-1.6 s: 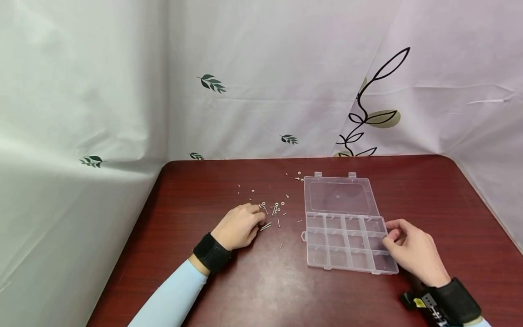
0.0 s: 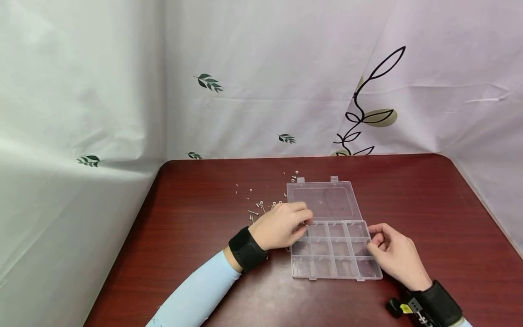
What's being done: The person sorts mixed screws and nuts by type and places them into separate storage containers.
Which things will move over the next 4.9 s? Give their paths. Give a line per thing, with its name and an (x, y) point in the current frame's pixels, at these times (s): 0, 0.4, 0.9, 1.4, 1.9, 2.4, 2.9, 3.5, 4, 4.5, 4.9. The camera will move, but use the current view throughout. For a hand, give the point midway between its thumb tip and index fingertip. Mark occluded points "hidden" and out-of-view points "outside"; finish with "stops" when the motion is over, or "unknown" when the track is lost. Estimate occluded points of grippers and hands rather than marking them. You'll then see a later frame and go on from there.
thick silver screw: (253, 213) (253, 213) (253, 213) (253, 213) (256, 214) (258, 214) (264, 211) (291, 217) (304, 221) (305, 225) (301, 232)
left hand: (308, 228) (318, 228) (288, 220) (264, 217) (259, 216) (257, 214) (265, 212) (293, 220) (305, 225) (310, 229) (288, 220)

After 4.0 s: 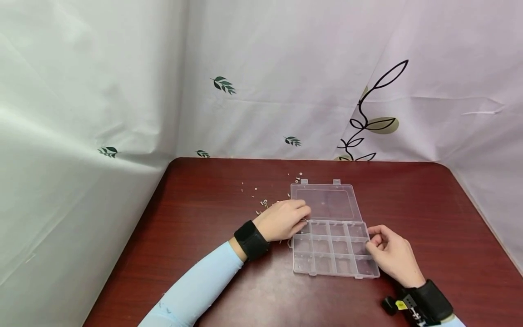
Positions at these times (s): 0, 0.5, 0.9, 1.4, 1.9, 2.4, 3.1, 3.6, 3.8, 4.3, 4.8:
thick silver screw: (306, 219) (308, 223) (304, 230) stops
long thin silver screw: (268, 222) (268, 222) (268, 222) (268, 222) (269, 220) (269, 220) (273, 219) (294, 229) (303, 233) (306, 237) hidden
left hand: (308, 223) (312, 226) (291, 217) (272, 221) (273, 223) (272, 221) (276, 220) (296, 226) (304, 231) (310, 234) (313, 235)

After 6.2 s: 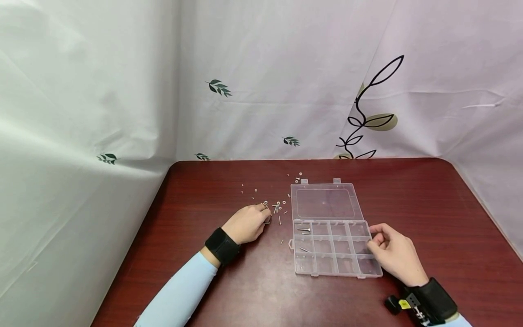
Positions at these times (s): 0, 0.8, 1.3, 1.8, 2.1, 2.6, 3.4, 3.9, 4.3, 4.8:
long thin silver screw: (267, 222) (292, 231) (303, 243) (307, 246) stops
long thin silver screw: (279, 220) (279, 220) (279, 220) (279, 220) (279, 220) (280, 221) (280, 223) (284, 225) (294, 230) (305, 237)
left hand: (268, 223) (290, 231) (307, 239) (298, 225) (290, 222) (282, 224) (281, 225) (283, 225) (294, 229) (307, 234)

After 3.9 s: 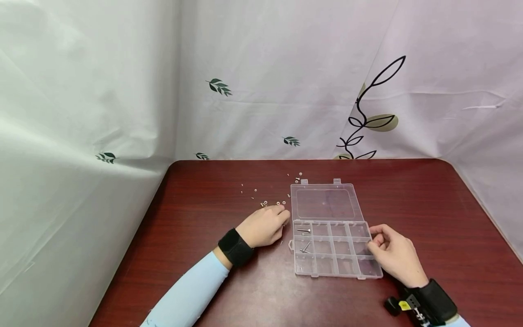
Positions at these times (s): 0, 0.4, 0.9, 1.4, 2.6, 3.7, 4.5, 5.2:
long thin silver screw: (284, 225) (294, 231) (304, 238) (304, 242) stops
long thin silver screw: (265, 214) (265, 214) (265, 214) (265, 214) (268, 217) (272, 215) (294, 230) (307, 241)
left hand: (282, 225) (293, 230) (307, 235) (316, 239) (271, 216) (275, 213) (294, 228) (308, 238)

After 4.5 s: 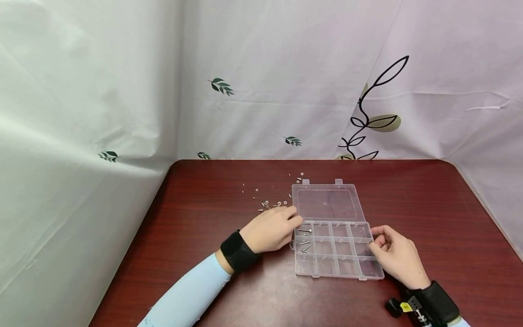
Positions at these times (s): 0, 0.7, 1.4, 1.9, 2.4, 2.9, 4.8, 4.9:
long thin silver screw: (295, 230) (309, 241) (305, 248) (305, 248) (305, 248) (305, 248) hidden hidden
long thin silver screw: (275, 210) (275, 210) hidden hidden (277, 211) (277, 211) (303, 233) (304, 236)
left hand: (295, 228) (309, 238) (303, 227) (288, 217) (278, 213) (278, 210) (302, 230) (304, 232)

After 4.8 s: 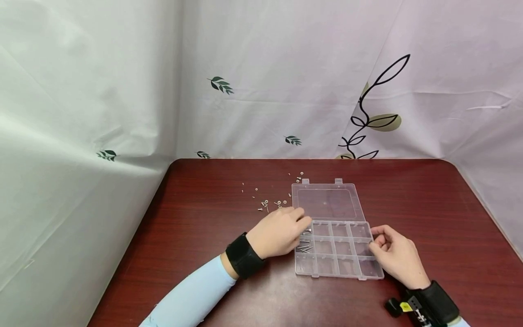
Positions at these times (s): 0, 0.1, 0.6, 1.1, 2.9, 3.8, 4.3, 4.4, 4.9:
long thin silver screw: (303, 233) (304, 235) (305, 245) stops
short silver screw: (260, 209) (260, 209) (260, 209) hidden (265, 214) (294, 241) (307, 259) (307, 260) (303, 265)
left hand: (302, 230) (304, 232) (319, 244) (300, 228) (266, 216) (295, 239) (307, 256) (309, 259) (319, 264)

